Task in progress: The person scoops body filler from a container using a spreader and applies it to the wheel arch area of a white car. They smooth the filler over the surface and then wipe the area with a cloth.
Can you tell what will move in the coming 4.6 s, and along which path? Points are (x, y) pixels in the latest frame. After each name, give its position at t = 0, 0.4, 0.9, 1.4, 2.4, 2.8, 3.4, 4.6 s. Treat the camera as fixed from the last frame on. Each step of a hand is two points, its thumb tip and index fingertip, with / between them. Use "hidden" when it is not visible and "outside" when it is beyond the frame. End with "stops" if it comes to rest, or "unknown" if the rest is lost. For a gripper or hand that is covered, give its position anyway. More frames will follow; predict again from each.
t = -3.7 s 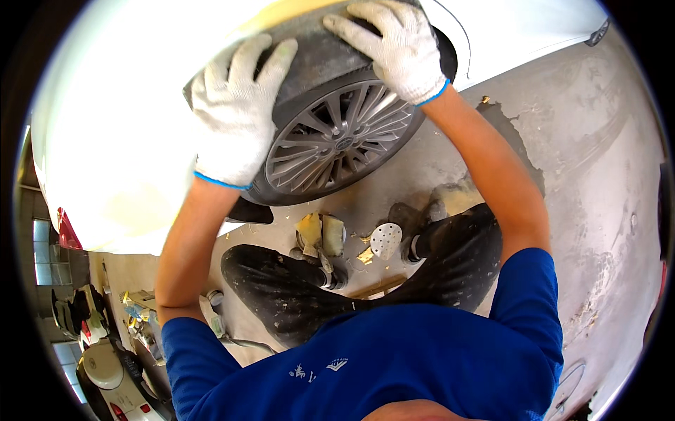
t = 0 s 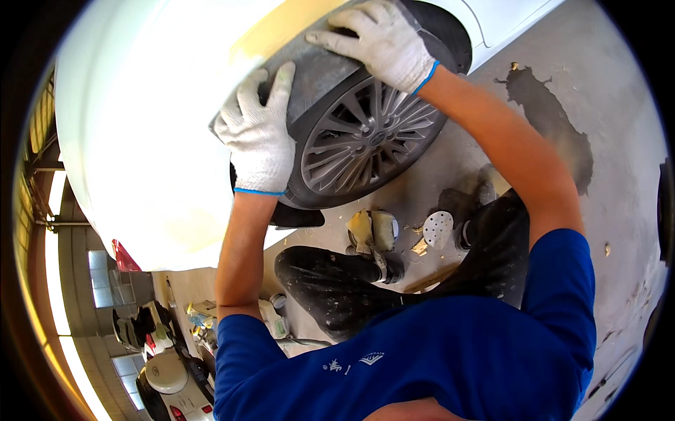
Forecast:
wide gray metal spreader blade: (311, 76) (294, 46) (312, 74) (339, 127) (412, 247) (411, 247) (409, 247) (393, 237)
left hand: (263, 118)/(289, 67) (243, 97)/(268, 44) (270, 124)/(294, 73) (296, 179)/(317, 139) (304, 280)/(309, 268) (304, 280)/(310, 266) (305, 280)/(310, 267) (387, 251)/(384, 235)

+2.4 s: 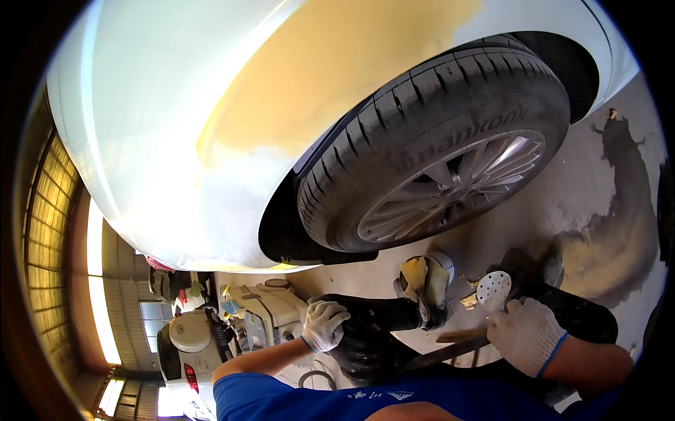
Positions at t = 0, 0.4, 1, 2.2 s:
wide gray metal spreader blade: (456, 349) (455, 349) (453, 349) (442, 318)
left hand: (340, 324)/(349, 315) (341, 324)/(350, 313) (342, 324)/(350, 313) (432, 328)/(434, 310)
right hand: (505, 342)/(507, 336) (507, 341)/(509, 335) (504, 342)/(507, 335) (464, 312)/(467, 309)

